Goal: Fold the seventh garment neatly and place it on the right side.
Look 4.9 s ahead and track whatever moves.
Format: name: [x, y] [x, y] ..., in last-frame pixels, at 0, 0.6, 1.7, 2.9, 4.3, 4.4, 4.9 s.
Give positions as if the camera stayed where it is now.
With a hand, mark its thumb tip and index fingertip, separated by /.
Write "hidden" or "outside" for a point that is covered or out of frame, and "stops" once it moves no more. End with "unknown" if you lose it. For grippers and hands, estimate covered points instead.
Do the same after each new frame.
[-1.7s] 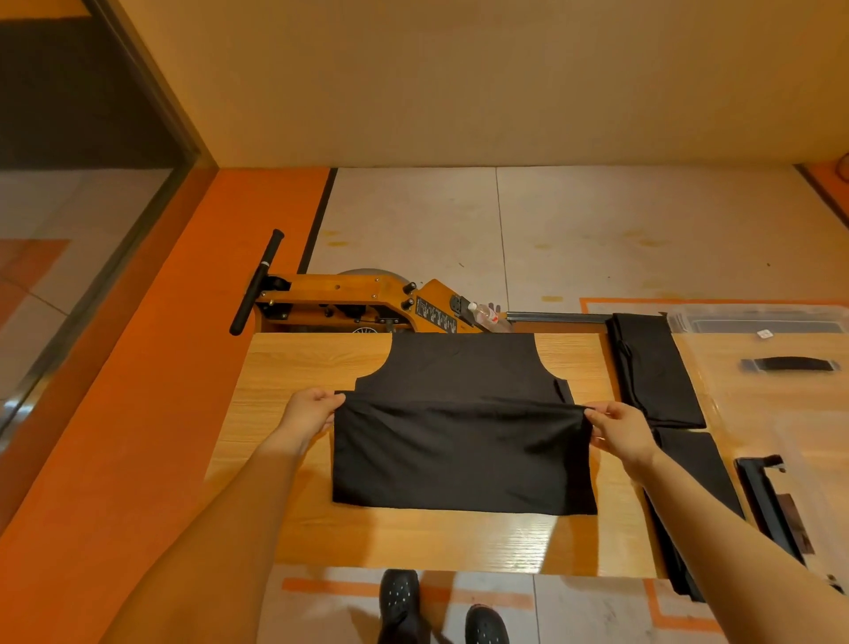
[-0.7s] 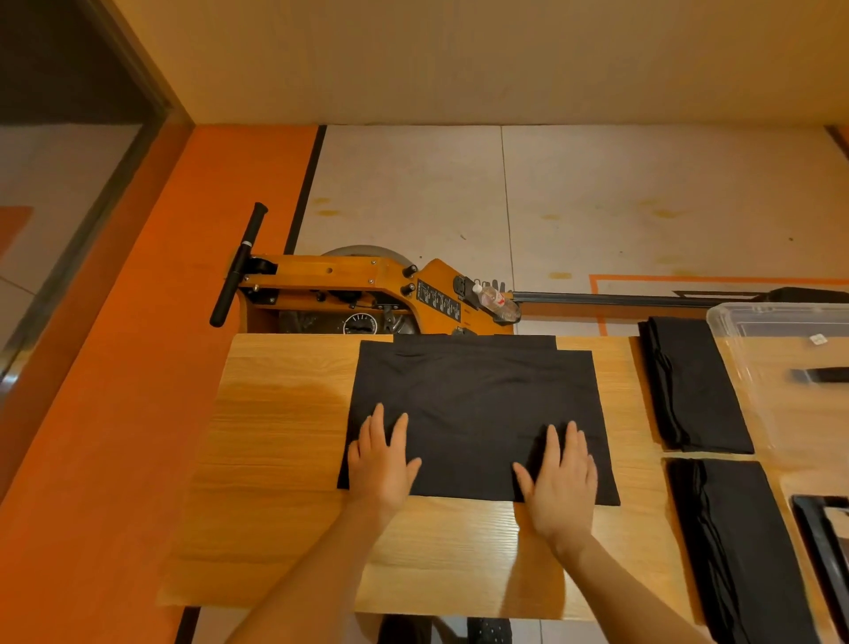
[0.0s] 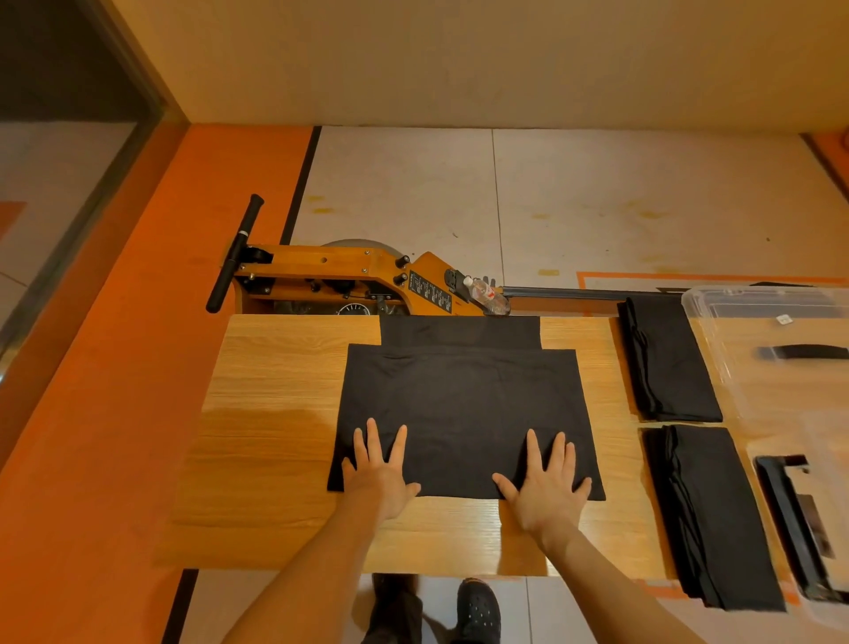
black sleeveless shirt: [464, 409] [465, 436] [463, 451] [466, 457] [463, 439] stops
left hand: [417, 480]/[399, 423] [422, 519]/[398, 465] [410, 501]/[384, 429] [335, 410]/[334, 403] [344, 335]/[345, 330] stops
right hand: [494, 467]/[533, 426] [498, 519]/[543, 477] [498, 472]/[539, 431] [571, 408]/[583, 403] [566, 328]/[562, 328] [560, 328]/[558, 327] [555, 319]/[553, 321]

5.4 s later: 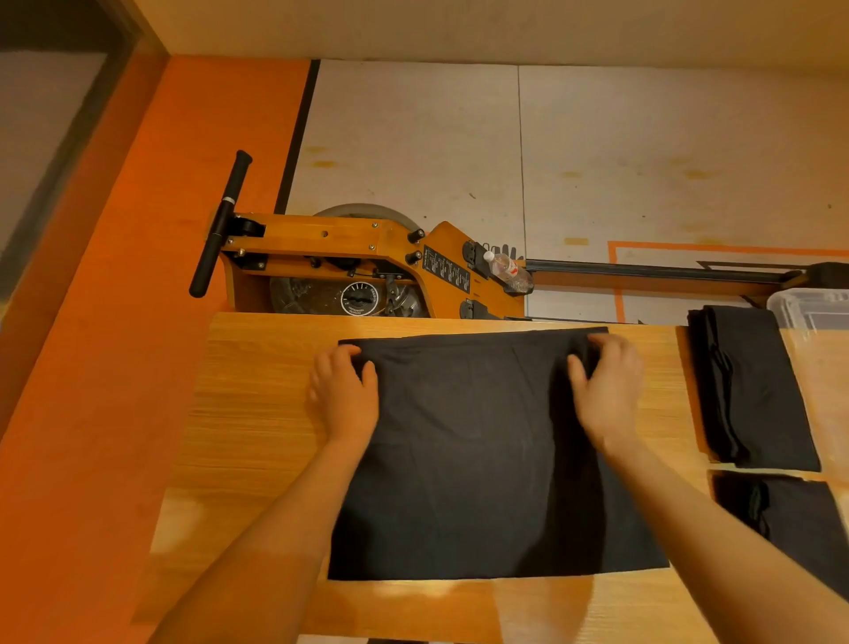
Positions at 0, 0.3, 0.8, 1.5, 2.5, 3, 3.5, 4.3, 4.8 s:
black sleeveless shirt: [486, 454] [485, 454] [485, 454] [485, 454] [486, 459] [486, 461] [486, 457] [488, 431] [485, 433]
left hand: [368, 362]/[356, 352] [431, 475]/[418, 431] [445, 517]/[417, 468] [379, 588]/[357, 531] [348, 593]/[367, 594] [358, 630]/[364, 609] [346, 594]/[353, 590] [357, 430]/[362, 429] [357, 438]/[363, 439]
right hand: [573, 359]/[592, 340] [535, 461]/[551, 431] [542, 522]/[566, 475] [640, 598]/[671, 561] [666, 612]/[669, 615] [649, 635]/[652, 610] [659, 597]/[656, 578] [637, 458]/[649, 444] [632, 454]/[635, 449]

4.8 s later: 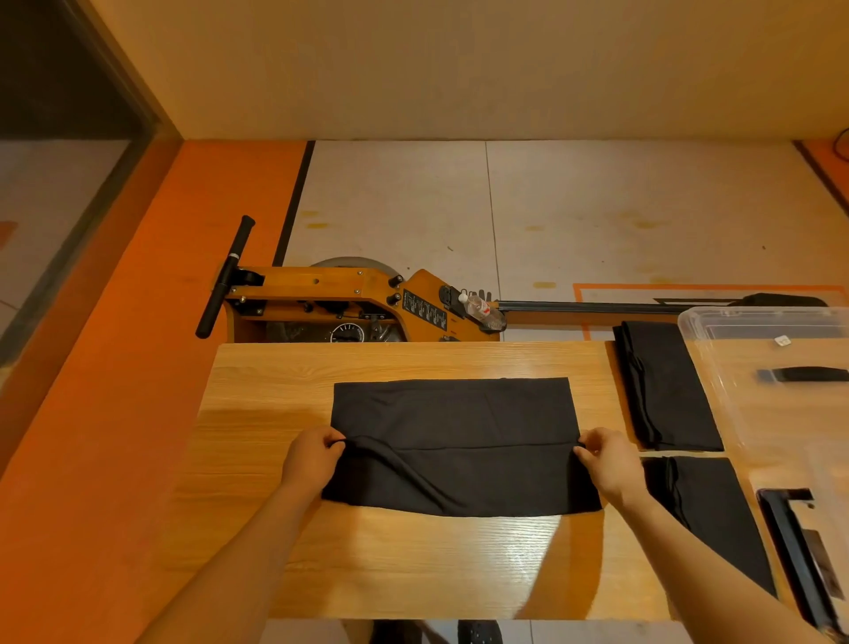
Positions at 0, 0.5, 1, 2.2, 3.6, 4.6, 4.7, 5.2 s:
black sleeveless shirt: [458, 446] [458, 428] [459, 426] [454, 435] [460, 438] [476, 440] [477, 440] [485, 433]
left hand: [340, 441]/[345, 442] [329, 398]/[335, 399] [449, 446]/[444, 438] [447, 465]/[459, 458] [455, 378]/[448, 375] [448, 395]/[459, 402] [449, 395]/[463, 402] [456, 394]/[456, 393]
right hand: [574, 447]/[577, 444] [593, 401]/[592, 393] [482, 451]/[482, 447] [473, 479]/[473, 467] [484, 487]/[480, 486] [554, 495]/[552, 491] [555, 495]/[553, 491] [578, 479]/[572, 477]

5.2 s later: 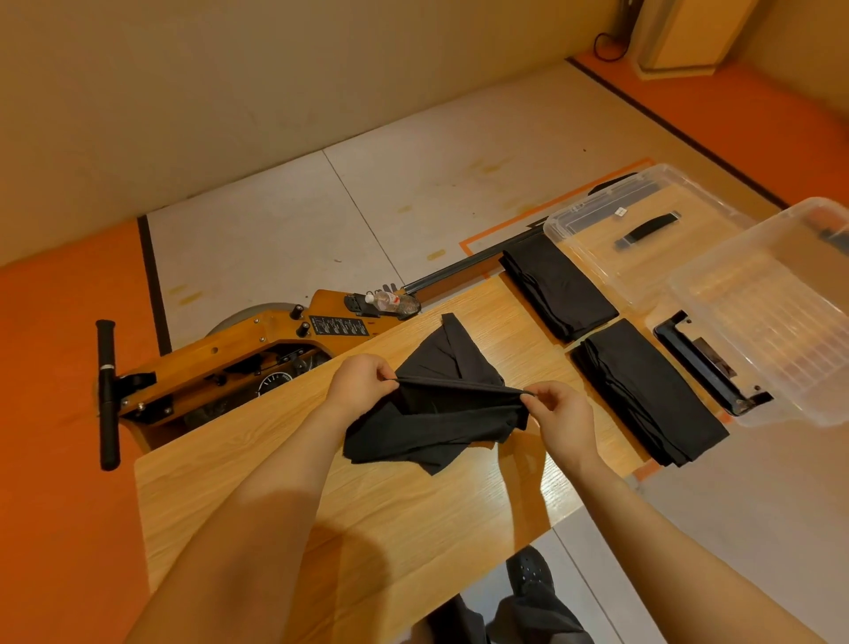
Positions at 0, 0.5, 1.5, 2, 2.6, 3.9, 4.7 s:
black sleeveless shirt: [438, 401] [422, 359] [344, 257] [404, 323] [441, 405] [459, 448] [460, 448]
left hand: [396, 381]/[396, 380] [342, 310]/[351, 298] [236, 213]/[241, 209] [338, 346]/[342, 347] [401, 478]/[405, 476] [409, 419]/[377, 384] [421, 401]/[389, 369]
right hand: [526, 395]/[521, 396] [513, 304]/[506, 303] [406, 160]/[400, 156] [468, 284]/[459, 280] [528, 423]/[524, 429] [500, 378]/[499, 373] [461, 348]/[466, 343]

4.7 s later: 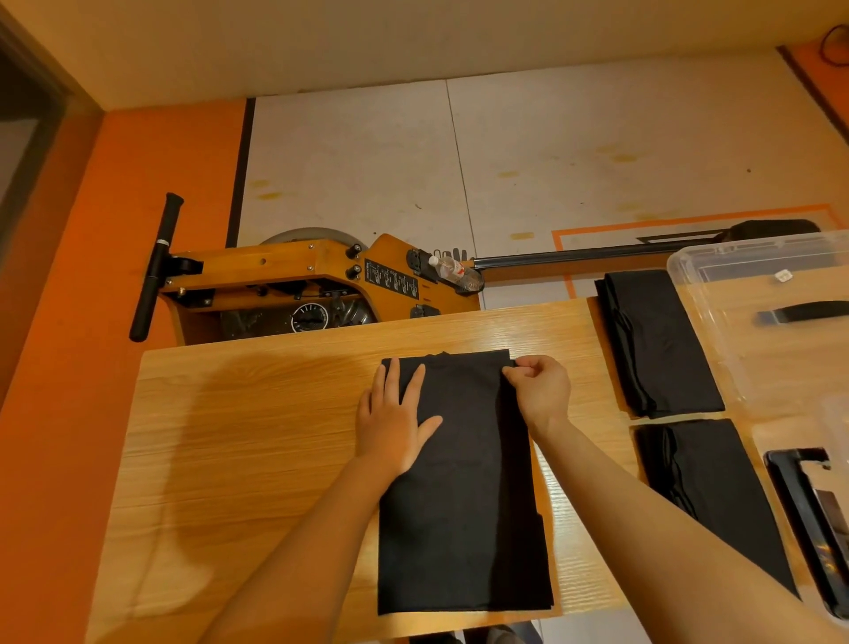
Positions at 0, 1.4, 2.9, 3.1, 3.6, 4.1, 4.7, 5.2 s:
black sleeveless shirt: [462, 481] [461, 481] [460, 484] [460, 490] [456, 491] [456, 491] [457, 513] [450, 502]
left hand: [438, 411]/[417, 361] [429, 437]/[408, 393] [432, 538]/[407, 492] [433, 551]/[406, 492] [432, 578]/[408, 516] [406, 580]/[394, 533] [397, 622]/[406, 591] [389, 557]/[394, 547]
right hand: [508, 369]/[515, 365] [536, 443]/[540, 443] [544, 569]/[555, 565] [555, 582]/[562, 576] [494, 575]/[512, 527] [511, 605]/[525, 565] [543, 626]/[525, 613] [539, 566]/[535, 560]

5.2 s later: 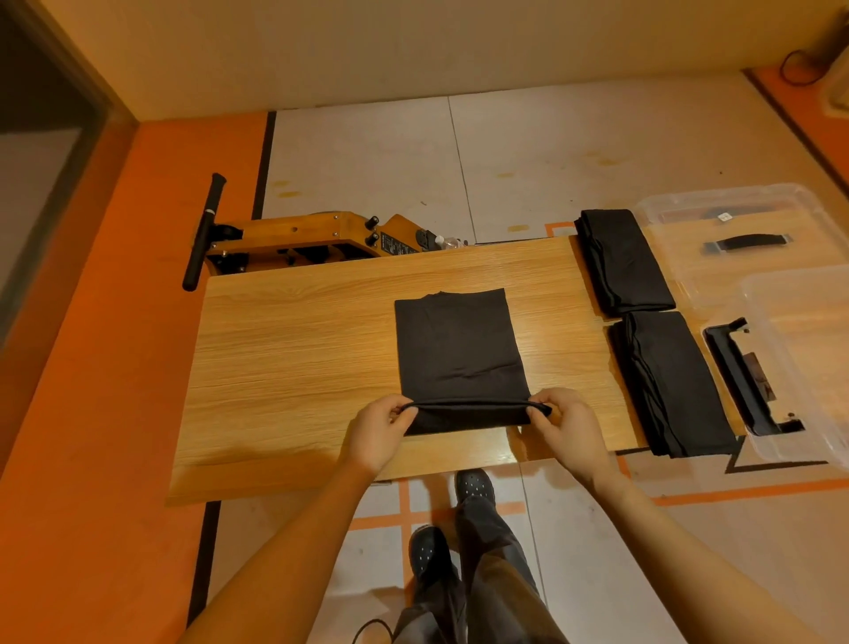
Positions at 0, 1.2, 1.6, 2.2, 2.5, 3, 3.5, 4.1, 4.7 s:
left hand: [414, 408]/[417, 405] [404, 363]/[404, 374] [405, 360]/[404, 370] [441, 396]/[429, 360] [443, 392]/[429, 355] [412, 323]/[404, 309] [397, 303]/[389, 304] [402, 310]/[397, 310] [400, 334]/[397, 334]
right hand: [531, 407]/[528, 405] [511, 348]/[505, 352] [512, 346]/[510, 345] [475, 383]/[484, 357] [474, 384]/[485, 355] [495, 312]/[505, 301] [493, 296]/[503, 297] [498, 294]/[509, 286] [519, 323]/[526, 316]

